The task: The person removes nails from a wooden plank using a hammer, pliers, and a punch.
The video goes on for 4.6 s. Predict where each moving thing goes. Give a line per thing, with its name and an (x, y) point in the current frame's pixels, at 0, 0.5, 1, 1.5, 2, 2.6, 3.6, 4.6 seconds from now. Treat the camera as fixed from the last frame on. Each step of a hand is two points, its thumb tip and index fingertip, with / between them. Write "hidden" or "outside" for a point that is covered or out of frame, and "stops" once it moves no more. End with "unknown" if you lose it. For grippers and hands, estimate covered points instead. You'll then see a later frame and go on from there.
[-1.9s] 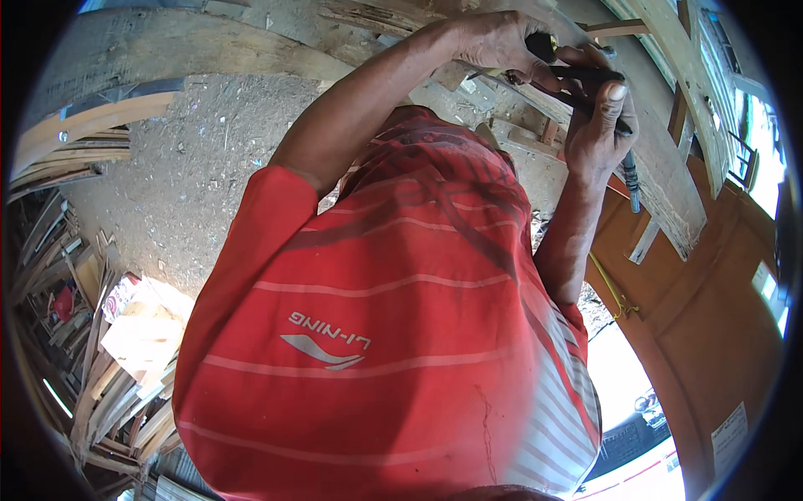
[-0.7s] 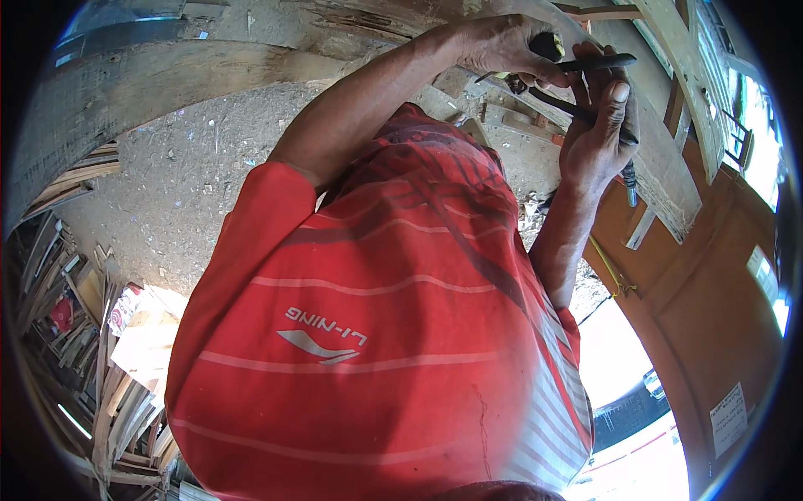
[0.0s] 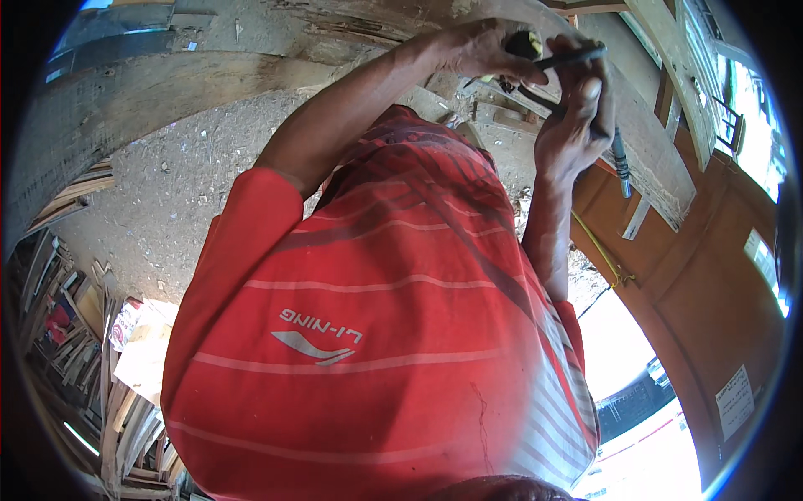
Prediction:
black metal pincer pliers: (542, 90) (554, 94) (549, 85) (542, 65) (566, 95) (553, 103) (549, 85) (553, 87)
black and yellow handled punch: (523, 45) (527, 53) (516, 44) (510, 31) (524, 50) (504, 53) (510, 46) (509, 40)
left hand: (543, 88)/(534, 67) (544, 92)/(533, 67) (543, 84)/(521, 60) (535, 61)/(523, 47) (552, 86)/(529, 56) (529, 90)/(514, 62) (536, 76)/(523, 63) (536, 66)/(519, 50)
right hand: (602, 83)/(591, 44) (630, 109)/(586, 60) (618, 66)/(570, 40) outside/(559, 6) (635, 92)/(600, 51) (594, 111)/(568, 60) (609, 59)/(574, 51) (610, 53)/(568, 40)

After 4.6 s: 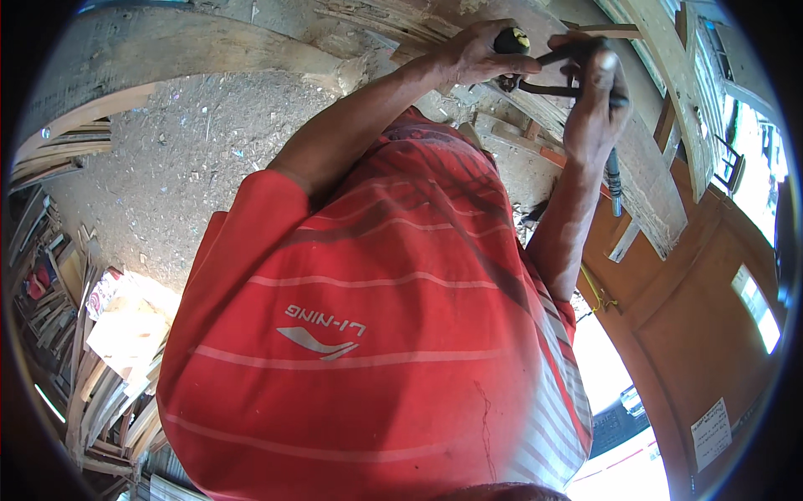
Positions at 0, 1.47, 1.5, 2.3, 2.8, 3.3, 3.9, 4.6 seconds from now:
black metal pincer pliers: (547, 85) (544, 70) (544, 71) (548, 90) (534, 62) (575, 94) (620, 133) (627, 112)
black and yellow handled punch: (511, 43) (511, 41) (510, 40) (514, 49) (506, 38) (484, 38) (447, 48) (459, 112)
left hand: (535, 69)/(520, 53) (539, 73)/(522, 50) (539, 73)/(522, 51) (541, 82)/(527, 59) (540, 67)/(522, 50) (526, 20)/(515, 23) (484, 54)/(463, 42) (463, 77)/(462, 74)
right hand: (606, 53)/(567, 41) (615, 15)/(570, 25) (614, 14)/(569, 24) (645, 74)/(590, 55) outside/(555, 12) (659, 77)/(612, 52) (673, 96)/(635, 64) (681, 105)/(662, 75)

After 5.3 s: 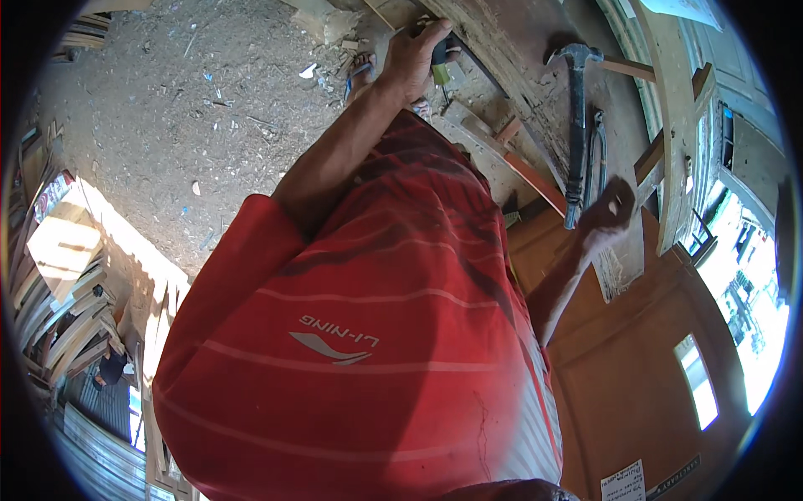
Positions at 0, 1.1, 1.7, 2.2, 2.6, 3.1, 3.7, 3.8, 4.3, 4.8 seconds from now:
claw hammer: (577, 125) (532, 74) (518, 73) (523, 83) (529, 74) (526, 76) (597, 66) (563, 71) (546, 84) (504, 82)
left hand: (445, 24)/(445, 22) (452, 21)/(456, 20) (451, 21)/(456, 20) (454, 24)/(457, 24) (452, 23)/(456, 21) (452, 23)/(455, 21) (448, 26)/(455, 28) stops
right hand: (610, 179)/(616, 178) (525, 97)/(536, 90) (526, 96)/(544, 67) (524, 102)/(534, 75) (526, 97)/(545, 65) (519, 104)/(535, 76) (554, 97)/(581, 62) (532, 101)/(556, 67) (536, 118)/(567, 86) (508, 111)/(523, 78)

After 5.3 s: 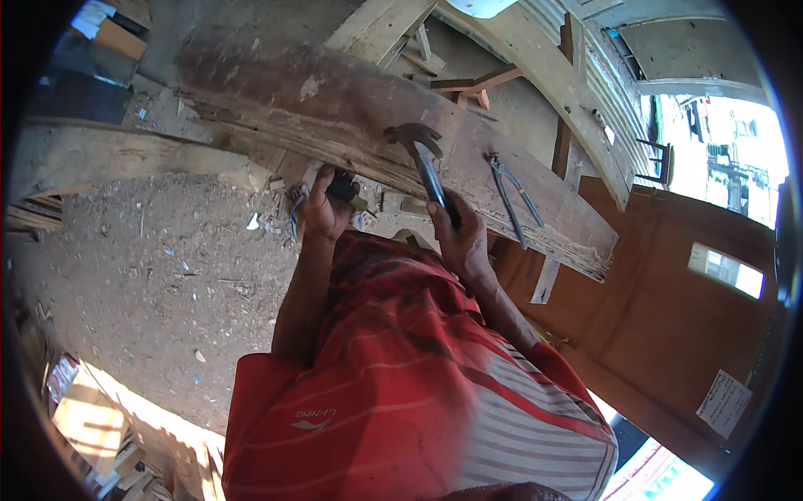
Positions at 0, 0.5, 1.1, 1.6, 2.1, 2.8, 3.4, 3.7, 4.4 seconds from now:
black metal pincer pliers: (512, 194) (512, 194) (512, 194) (513, 188) (510, 186) (496, 257) (384, 278) (383, 287) (395, 302)
black and yellow handled punch: (345, 192) (355, 197) (326, 227) (508, 90) (515, 47) (525, 39) stops
claw hammer: (433, 185) (502, 165) (554, 71) (555, 88) stops
weathered reddish-brown wooden plank: (383, 125) (383, 125) (383, 125) (383, 125) (383, 125) (383, 125) (383, 125) (533, 214) (568, 180)
left hand: (330, 169)/(341, 157) (331, 167)/(351, 157) (327, 224)/(326, 207) (493, 101)/(519, 85) (504, 50)/(536, 38) (352, 184)/(406, 132) (312, 151)/(363, 101) (310, 140)/(370, 96) (358, 41)/(370, 27)
right hand: (434, 206)/(439, 189) (500, 165)/(487, 169) (549, 89)/(552, 75) (496, 198)/(525, 177) (497, 203)/(519, 189) (485, 253)/(477, 255) (364, 282)/(363, 275) (363, 291)/(361, 285) (379, 303)/(388, 287)

